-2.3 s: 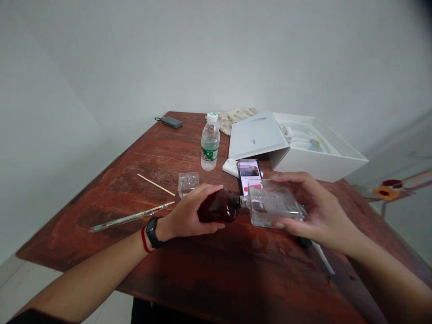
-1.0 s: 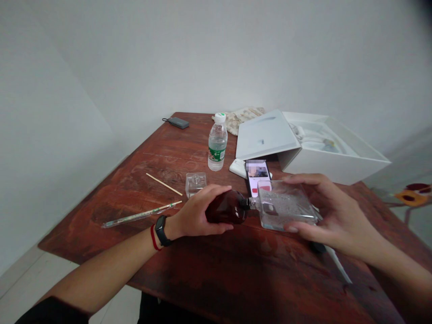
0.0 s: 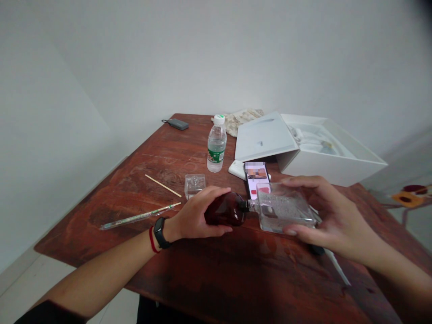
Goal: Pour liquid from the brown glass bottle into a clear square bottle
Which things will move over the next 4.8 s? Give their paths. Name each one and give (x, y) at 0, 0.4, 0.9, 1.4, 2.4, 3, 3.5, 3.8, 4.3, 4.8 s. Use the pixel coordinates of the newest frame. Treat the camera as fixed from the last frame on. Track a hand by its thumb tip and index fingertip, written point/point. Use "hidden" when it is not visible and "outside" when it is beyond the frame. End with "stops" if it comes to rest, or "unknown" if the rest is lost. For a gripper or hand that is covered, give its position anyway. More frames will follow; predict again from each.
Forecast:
right hand: (279, 221)/(281, 186) (279, 222)/(282, 186) (278, 222)/(282, 187) (279, 222)/(282, 187) (281, 226)/(281, 187) (280, 226)/(282, 188) (281, 227)/(283, 188) (280, 227)/(283, 188) (280, 228)/(283, 190) (284, 229)/(287, 190)

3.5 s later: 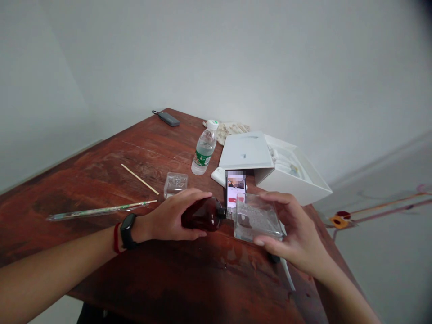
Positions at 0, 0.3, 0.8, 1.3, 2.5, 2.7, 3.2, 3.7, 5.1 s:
left hand: (205, 236)/(214, 196) (205, 237)/(214, 196) (205, 236)/(213, 196) (207, 242)/(213, 198) stops
right hand: (252, 235)/(260, 199) (251, 235)/(259, 199) (251, 235)/(259, 201) (255, 237)/(263, 201) (255, 235)/(267, 198) (253, 235)/(269, 194) (254, 239)/(268, 197) (254, 241)/(268, 194) (251, 245)/(269, 199)

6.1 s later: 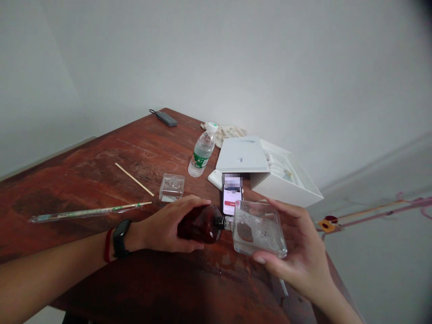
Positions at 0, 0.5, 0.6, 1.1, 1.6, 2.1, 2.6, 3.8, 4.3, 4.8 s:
brown glass bottle: (201, 224) (201, 224) (201, 223) (200, 222) (200, 226) (198, 224) (198, 228) (202, 237) (204, 242) (203, 245)
clear square glass bottle: (258, 229) (258, 230) (258, 230) (255, 227) (254, 229) (260, 228) (262, 241) (261, 242) (255, 244) (250, 242)
left hand: (201, 251)/(211, 205) (201, 250)/(210, 205) (201, 250)/(211, 205) (200, 249)/(210, 205) (199, 253)/(207, 208) (198, 252)/(207, 203) (198, 260)/(207, 206) (202, 270)/(212, 218) (203, 279)/(209, 225) (205, 282)/(207, 229)
right hand: (250, 251)/(267, 204) (250, 250)/(266, 204) (251, 250)/(266, 203) (248, 249)/(264, 200) (247, 247)/(261, 201) (252, 245)/(268, 195) (254, 259)/(273, 201) (253, 261)/(268, 207) (248, 261)/(260, 210) (245, 260)/(255, 208)

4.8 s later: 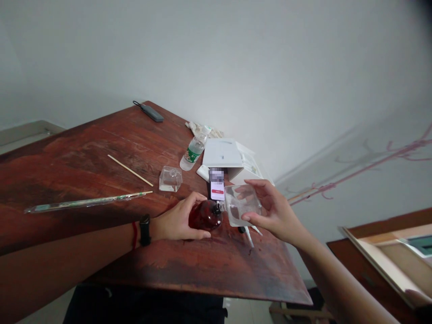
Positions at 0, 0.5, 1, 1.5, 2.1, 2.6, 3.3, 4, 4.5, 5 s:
clear square glass bottle: (242, 205) (241, 205) (237, 204) (236, 205) (235, 204) stops
right hand: (240, 214)/(243, 186) (239, 216)/(242, 186) (236, 218)/(238, 183) (236, 218)/(237, 183) (234, 219)/(235, 184) (234, 221)/(234, 185) (233, 222)/(233, 186) (232, 225)/(232, 187) (230, 225)/(229, 186) (229, 224)/(226, 182)

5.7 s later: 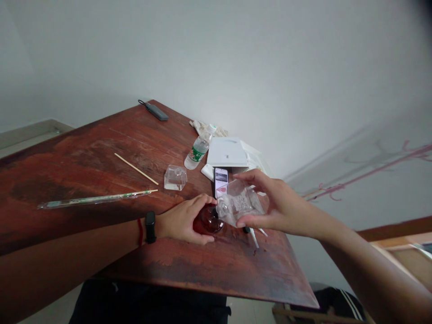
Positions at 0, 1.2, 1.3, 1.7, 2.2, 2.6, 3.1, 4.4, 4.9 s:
clear square glass bottle: (239, 203) (240, 205) (242, 205) (244, 208) (242, 211) (237, 211) (240, 204) (226, 205) (223, 206)
right hand: (236, 225)/(232, 182) (240, 224)/(239, 187) (240, 224)/(239, 186) (243, 225)/(245, 188) (241, 226)/(241, 191) (241, 222)/(239, 192) (239, 214)/(244, 196) (221, 213)/(232, 205) (219, 215)/(229, 205)

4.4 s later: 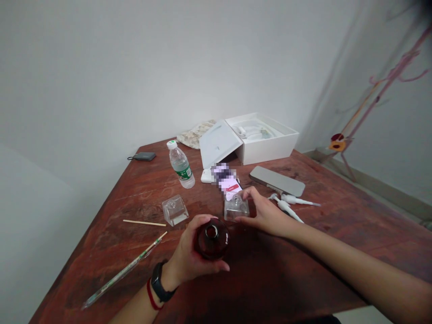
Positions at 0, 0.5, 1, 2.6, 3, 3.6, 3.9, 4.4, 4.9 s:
left hand: (227, 279)/(209, 220) (228, 275)/(210, 218) (227, 274)/(210, 218) (189, 236)/(188, 198) (167, 200)/(161, 188) (178, 201)/(168, 188) (187, 206)/(166, 186) (185, 205)/(168, 186) (190, 213)/(168, 186)
right hand: (236, 220)/(244, 203) (236, 223)/(241, 204) (249, 199)/(242, 208) (250, 212)/(257, 221) unknown

